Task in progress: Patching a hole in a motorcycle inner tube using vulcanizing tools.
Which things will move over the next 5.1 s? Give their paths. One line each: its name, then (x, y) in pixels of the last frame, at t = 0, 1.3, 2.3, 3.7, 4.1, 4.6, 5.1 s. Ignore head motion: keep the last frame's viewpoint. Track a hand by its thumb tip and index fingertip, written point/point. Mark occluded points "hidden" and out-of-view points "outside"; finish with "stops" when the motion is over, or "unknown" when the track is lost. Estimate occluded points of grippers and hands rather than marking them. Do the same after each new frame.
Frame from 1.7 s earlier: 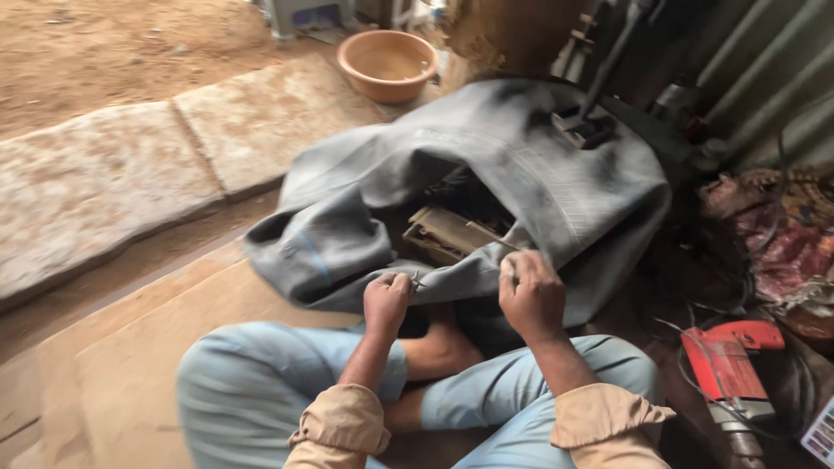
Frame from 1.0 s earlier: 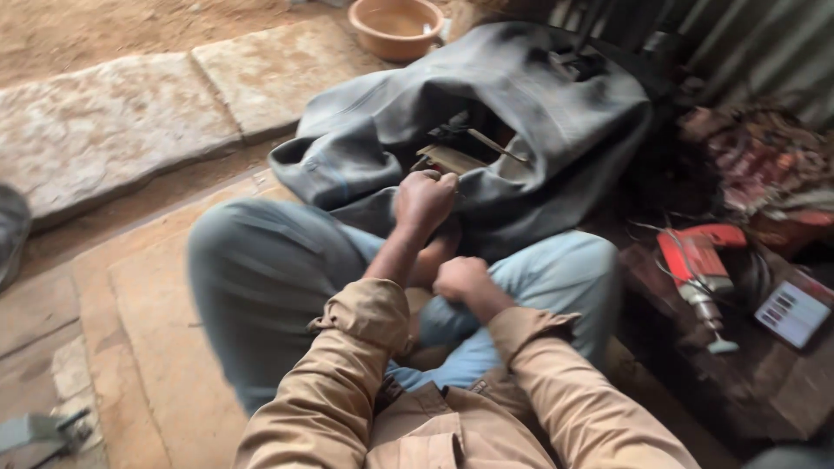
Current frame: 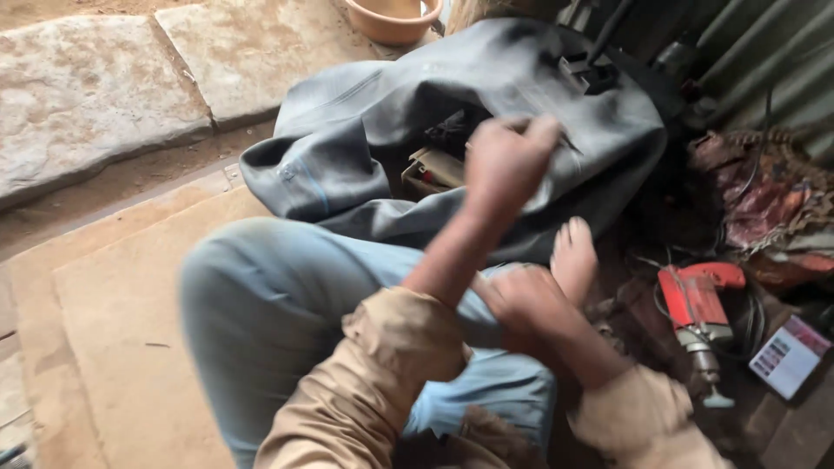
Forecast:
grey rubber inner tube: (463, 89) (483, 88) (480, 76) (528, 58) (477, 46) (481, 91) (481, 86)
left hand: (547, 115)/(546, 128) (484, 175)/(487, 184) (496, 197)/(490, 193) (583, 147)/(577, 156) (547, 152)/(546, 136) (506, 223)/(491, 217) (529, 240)/(508, 243)
right hand: (491, 299)/(476, 276) (514, 197)/(505, 196) (513, 205)/(509, 201) (532, 199)/(559, 207) (559, 223)/(585, 226) (579, 227)/(588, 220) (512, 260)/(523, 244)

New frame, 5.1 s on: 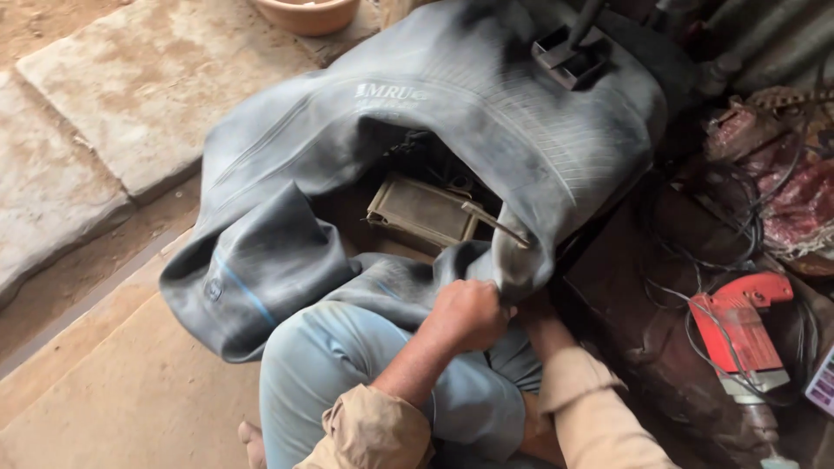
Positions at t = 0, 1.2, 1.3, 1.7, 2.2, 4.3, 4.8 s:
grey rubber inner tube: (417, 115) (439, 101) (440, 106) (438, 112) (434, 109) (420, 104) (421, 118)
small metal valve tool: hidden (626, 288) (634, 276) (633, 268) (636, 271) hidden hidden
left hand: (512, 308)/(488, 310) (590, 266)/(604, 247) (592, 264)/(604, 251) (589, 262)/(599, 248) (584, 261)/(597, 245) (618, 284)/(622, 277) (622, 290)/(625, 274)
right hand: (504, 282)/(514, 259) (628, 296)/(624, 279) (643, 284)/(638, 267) (650, 273)/(643, 261) (642, 278)/(644, 264) unknown

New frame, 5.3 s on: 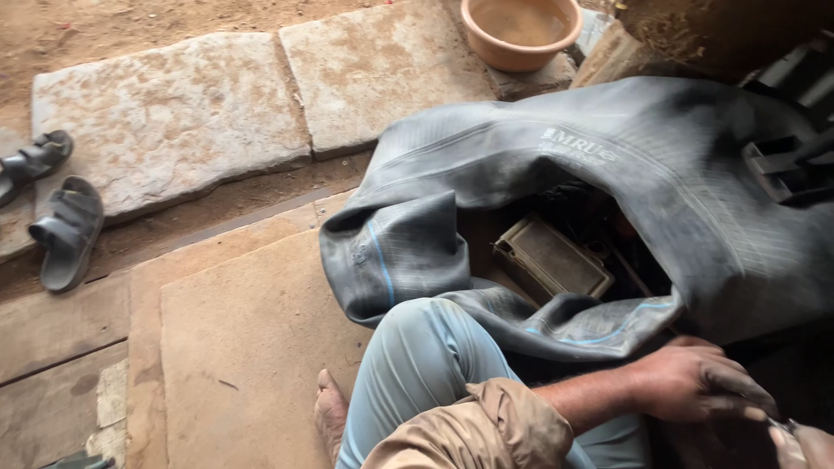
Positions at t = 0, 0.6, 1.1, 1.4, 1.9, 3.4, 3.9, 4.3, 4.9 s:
grey rubber inner tube: (593, 163) (604, 164) (614, 166) (611, 163) (605, 152) (590, 165) (604, 155) stops
small metal valve tool: (786, 427) (741, 414) (757, 414) (755, 409) (744, 396) (745, 400) (728, 399) (762, 395) (739, 386)
left hand: (756, 424)/(763, 411) (733, 399)/(739, 391) (730, 398)/(736, 392) (718, 388)/(730, 385) (717, 385)/(729, 380) (712, 382)/(713, 359) (719, 384)/(716, 360) (710, 373)/(718, 353) (719, 369)/(716, 348)
right hand: (774, 429)/(786, 433) (745, 409)/(721, 424) (768, 429)/(786, 403) (763, 423)/(783, 400) (744, 399)/(757, 419) (749, 414)/(781, 382) (685, 407)/(712, 420) (753, 408)/(798, 399) (756, 375)/(737, 402)

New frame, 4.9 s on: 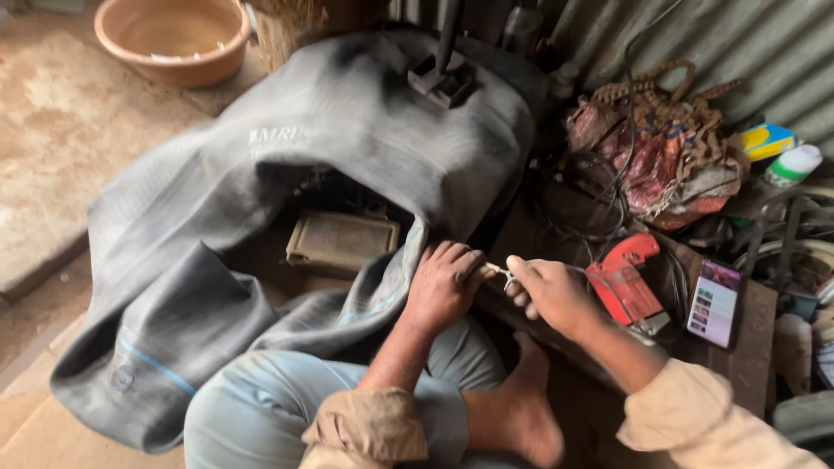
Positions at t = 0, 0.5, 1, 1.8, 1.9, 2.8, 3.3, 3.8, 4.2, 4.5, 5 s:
grey rubber inner tube: (313, 150) (316, 158) (316, 160) (324, 156) (319, 162) (311, 157) (315, 158) (312, 152) (325, 162) (331, 161) (328, 152)
small metal valve tool: (511, 278) (516, 289) (512, 290) (518, 302) (516, 294) (509, 298) (507, 290) (507, 287) (502, 288) (490, 289) (483, 295)
left hand: (490, 276)/(482, 261) (494, 287)/(487, 270) (499, 289)/(490, 273) (496, 295)/(487, 284) (496, 292)/(487, 277) (489, 292)/(482, 281) (487, 287)/(481, 272) (490, 286)/(481, 273) (483, 289)/(480, 270) (470, 271)/(454, 250) (431, 257)/(429, 263)
right hand: (513, 264)/(517, 289) (506, 300)/(525, 289) (514, 284)/(537, 284) (518, 281)/(523, 300) (519, 279)/(523, 302) (512, 288)/(528, 289) (505, 298)/(519, 288) (513, 269)/(512, 293) (503, 296)/(526, 281) (488, 296)/(513, 281) (469, 310)/(503, 301)

